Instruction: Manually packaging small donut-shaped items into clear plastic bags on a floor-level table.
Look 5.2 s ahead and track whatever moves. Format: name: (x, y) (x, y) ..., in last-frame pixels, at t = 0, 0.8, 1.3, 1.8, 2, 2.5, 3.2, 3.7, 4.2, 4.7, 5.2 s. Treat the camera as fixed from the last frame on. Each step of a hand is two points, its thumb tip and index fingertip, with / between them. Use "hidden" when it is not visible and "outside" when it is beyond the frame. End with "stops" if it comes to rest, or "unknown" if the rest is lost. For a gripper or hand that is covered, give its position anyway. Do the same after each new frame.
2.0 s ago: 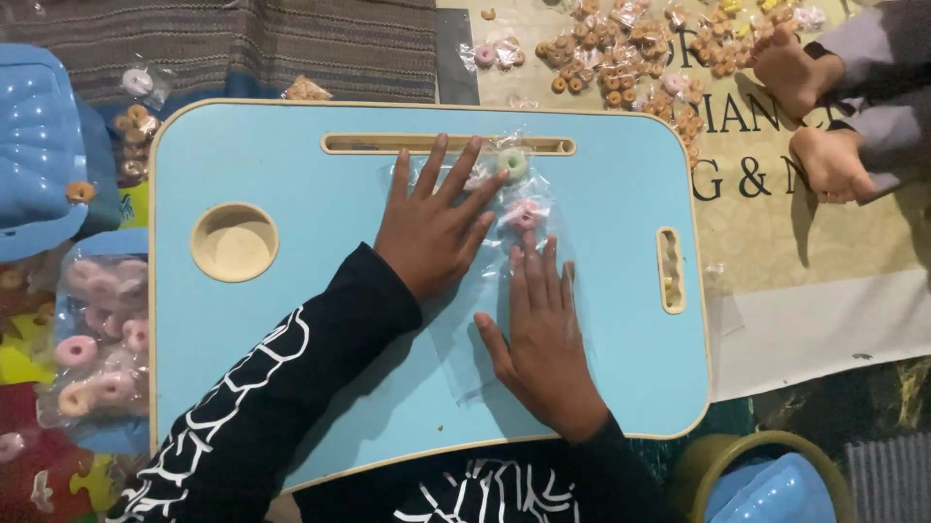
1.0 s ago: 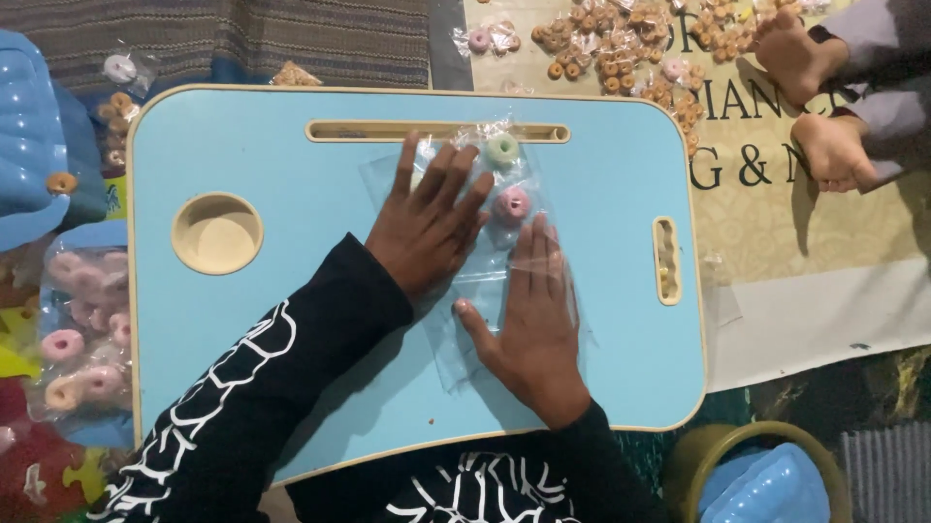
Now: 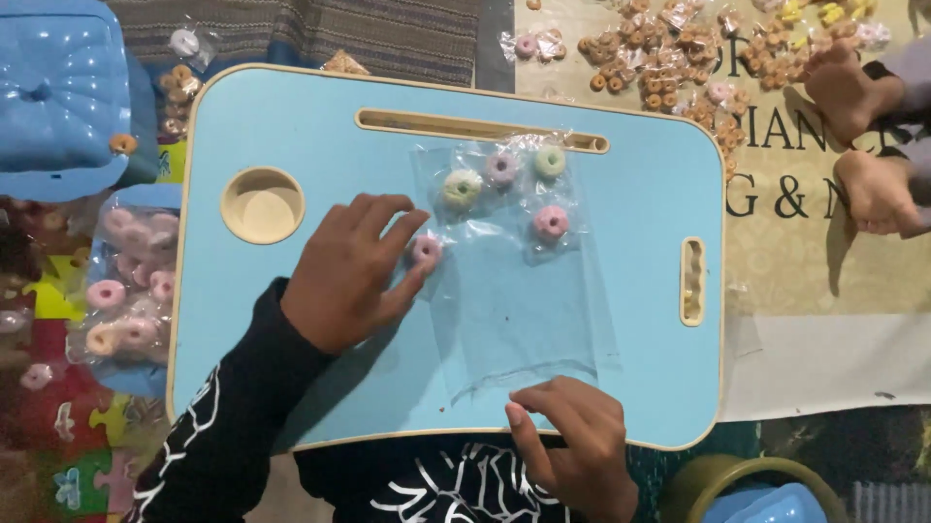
small wrapped pink donut: (425, 250) (596, 356) (539, 402) (530, 325) (520, 310) (515, 268) (508, 226) (501, 229) (500, 238) stops
wrapped pink donut: (137, 333) (137, 333) (137, 333) (137, 333) (137, 333) (137, 333) (137, 333) (137, 333) (137, 333) (141, 309) (36, 348)
left hand: (420, 259)/(421, 215) (532, 374)/(520, 324) (505, 351)/(513, 335) (512, 363)/(524, 336) (515, 364)/(521, 339) (513, 371)/(524, 335) (520, 358)/(524, 336) (501, 367)/(495, 327) (61, 349)/(51, 338) (152, 344)/(130, 304) (73, 374)/(10, 348)
right hand: (512, 406)/(518, 409) (605, 395)/(605, 387) (567, 414)/(564, 420) (552, 395)/(558, 366) (518, 380)/(520, 350) (485, 362)/(516, 289) (472, 287)/(505, 221) (483, 293)/(507, 229) (481, 308)/(503, 244) (483, 326)/(521, 251) (505, 464)/(507, 401)

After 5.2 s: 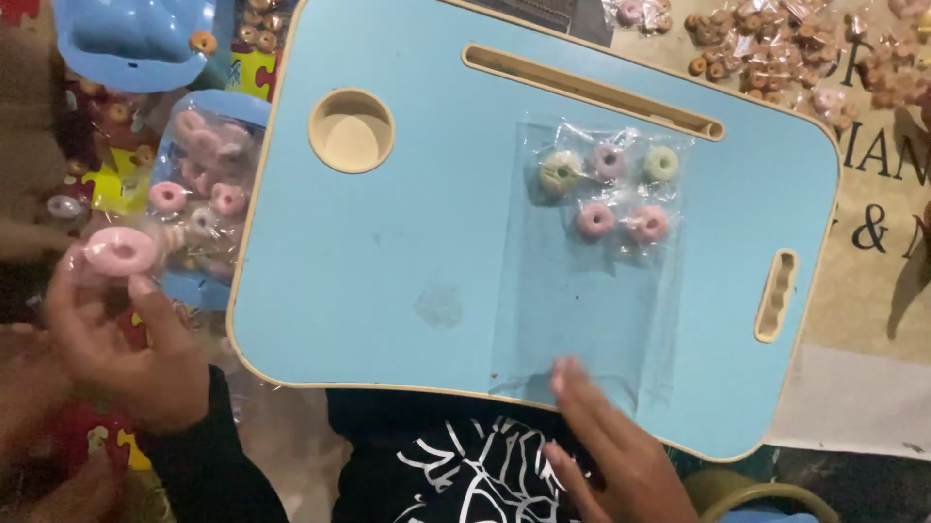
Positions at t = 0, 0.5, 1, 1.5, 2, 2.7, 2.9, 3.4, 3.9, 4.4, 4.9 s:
large clear plastic bag of donuts: (589, 267) (589, 267) (593, 262) (601, 269) (598, 265) (594, 261) (588, 263) (590, 264) (570, 267) stops
wrapped pink donut: (119, 251) (611, 380) (579, 402) (571, 330) (557, 304) (570, 288) (564, 261) (545, 249) (531, 258) (519, 232) hidden
left hand: (148, 284)/(96, 247) (589, 419)/(606, 364) (558, 361)/(576, 343) (587, 391)/(600, 369) (582, 388)/(595, 364) (585, 390)/(598, 365) (589, 387)/(602, 367) (583, 385)/(594, 366) (574, 387)/(584, 369) (573, 388)/(584, 370) (570, 240)/(599, 179)
right hand: (552, 454)/(564, 392) (604, 413)/(621, 375) (608, 431)/(607, 409) (580, 383)/(602, 355) (558, 368)/(566, 339) (570, 335)/(579, 311) (557, 317)/(574, 286) (538, 309)/(565, 262) (533, 317)/(543, 271) (522, 312)/(527, 255) (530, 321)/(540, 246)

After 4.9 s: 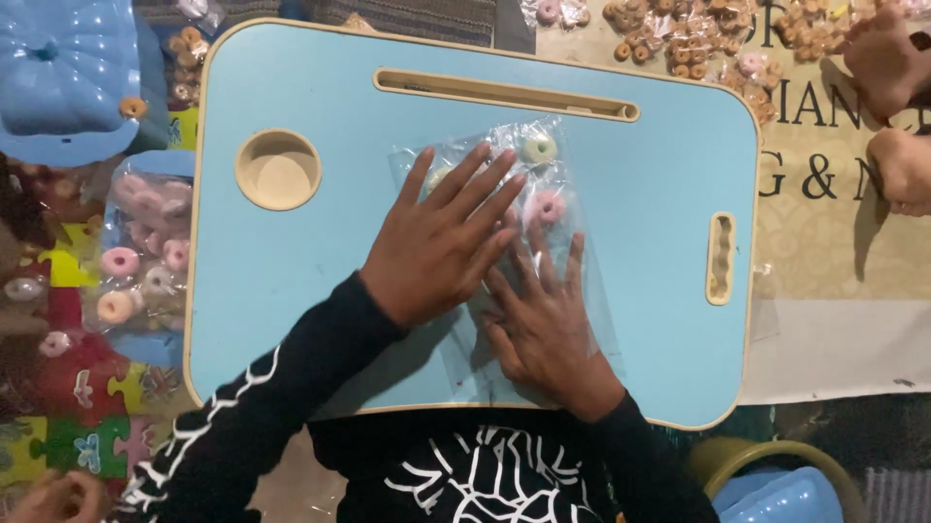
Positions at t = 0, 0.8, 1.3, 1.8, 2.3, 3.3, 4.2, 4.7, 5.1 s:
wrapped pale lavender donut: hidden hidden hidden hidden hidden hidden (64, 200) (319, 211) (296, 220)
wrapped pink donut: hidden hidden hidden hidden hidden hidden (53, 166) (351, 195) (371, 191)
left hand: (504, 236)/(519, 174) (522, 234)/(549, 188) (402, 95)/(417, 29) (484, 201)/(490, 117) (482, 204)/(486, 113) (177, 205)/(125, 171) (98, 206)/(21, 178) (349, 209)/(328, 179) (328, 221)/(297, 187)
right hand: (484, 321)/(479, 247) (481, 346)/(520, 266) (588, 192)/(576, 147) (531, 200)/(523, 117) (529, 204)/(524, 122) (580, 166)/(573, 83) (563, 167)/(558, 106) (566, 167)/(552, 111) (565, 168)/(551, 111)

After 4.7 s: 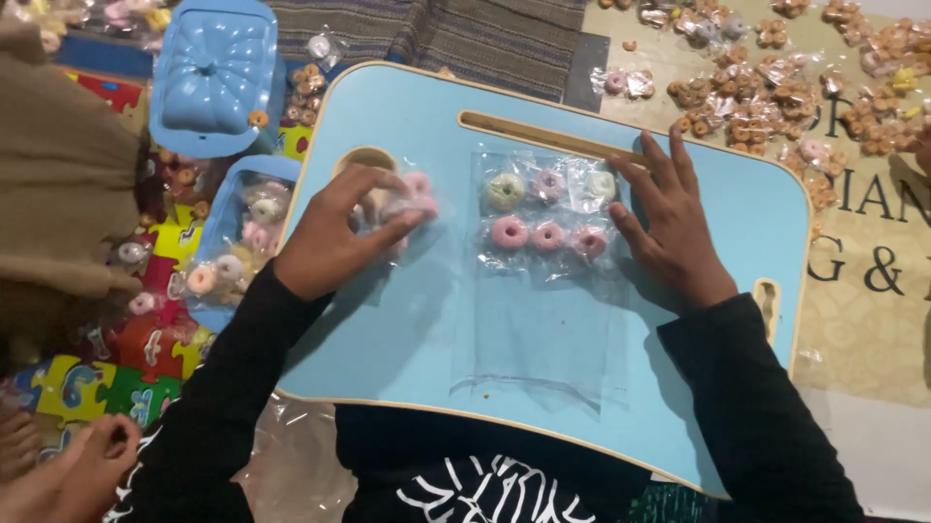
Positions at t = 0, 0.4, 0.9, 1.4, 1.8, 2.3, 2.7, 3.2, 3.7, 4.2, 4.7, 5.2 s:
wrapped pale lavender donut: (393, 215) (378, 218) (538, 242) (611, 382) (547, 408) (560, 318) (573, 313) (579, 294) (592, 290) (588, 287) stops
wrapped bright pink donut: (390, 240) (385, 233) (377, 224) stops
left hand: (417, 216)/(405, 190) (398, 223)/(380, 193) (535, 251)/(531, 198) (525, 372)/(530, 323) (534, 350)/(521, 338) (532, 361)/(531, 343) (541, 369)/(541, 354) (556, 263)/(559, 215) (547, 268)/(558, 208) (547, 266)/(558, 207) (545, 232)/(542, 194) (437, 199)/(399, 180)
right hand: (612, 208)/(606, 160) (611, 209)/(605, 160) (570, 317)/(575, 235) (606, 429)/(606, 405) (546, 455)/(540, 458) (540, 429)/(537, 404) (513, 405)/(539, 349) (520, 386)/(545, 334) (530, 384)/(565, 338) (520, 390)/(580, 339) (501, 470)/(505, 451) (665, 343)/(650, 338)

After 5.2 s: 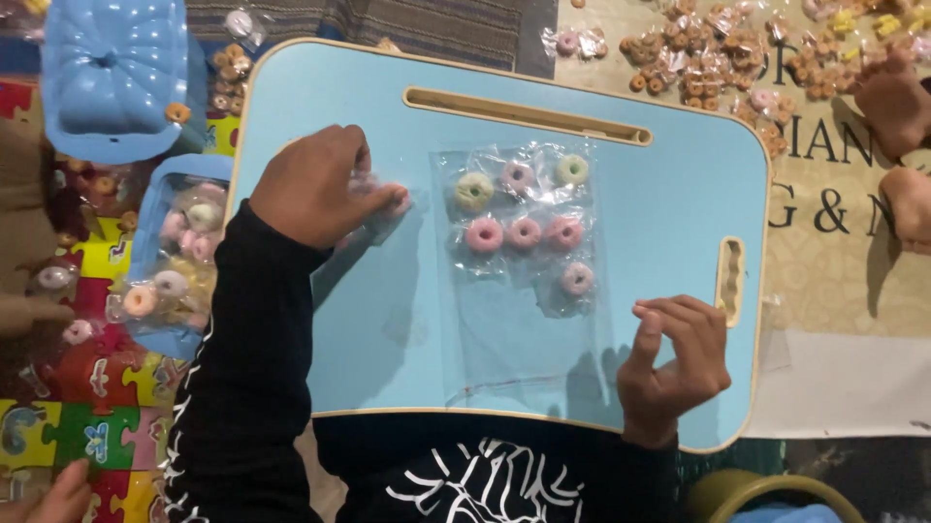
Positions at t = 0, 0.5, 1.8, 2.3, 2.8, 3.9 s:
wrapped pink donut: (390, 199) (519, 273) (563, 372) (544, 330) (516, 312) (530, 285)
wrapped dusty pink donut: (361, 180) (466, 272) (393, 205) stops
left hand: (397, 191)/(352, 174) (510, 289)/(486, 256) (501, 376)/(512, 332) (513, 377)/(515, 364) (518, 268)/(536, 196) (518, 262)/(522, 185)
right hand: (650, 316)/(635, 313) (518, 362)/(522, 291) (598, 434)/(574, 393) (554, 424)/(545, 356) (554, 384)/(546, 360) (506, 387)/(530, 314)

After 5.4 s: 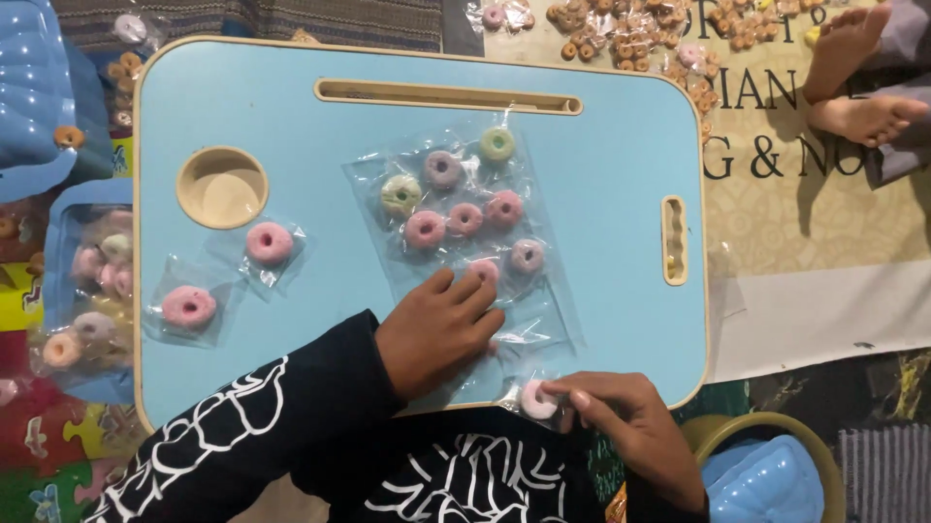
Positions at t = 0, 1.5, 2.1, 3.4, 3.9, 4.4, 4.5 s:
wrapped dusty pink donut: (540, 398) (470, 311) (450, 325) (437, 278) hidden hidden hidden
left hand: (484, 343)/(485, 315) (399, 263)/(418, 209) (424, 258)/(417, 214) (467, 373)/(465, 364) (469, 300)/(461, 235) (461, 323)/(459, 229) (465, 322)/(463, 225)
right hand: (573, 402)/(542, 394) (500, 358)/(510, 309) (473, 368)/(478, 323) (457, 358)/(447, 279) (487, 356)/(519, 283) (480, 336)/(525, 267) (484, 344)/(531, 274)

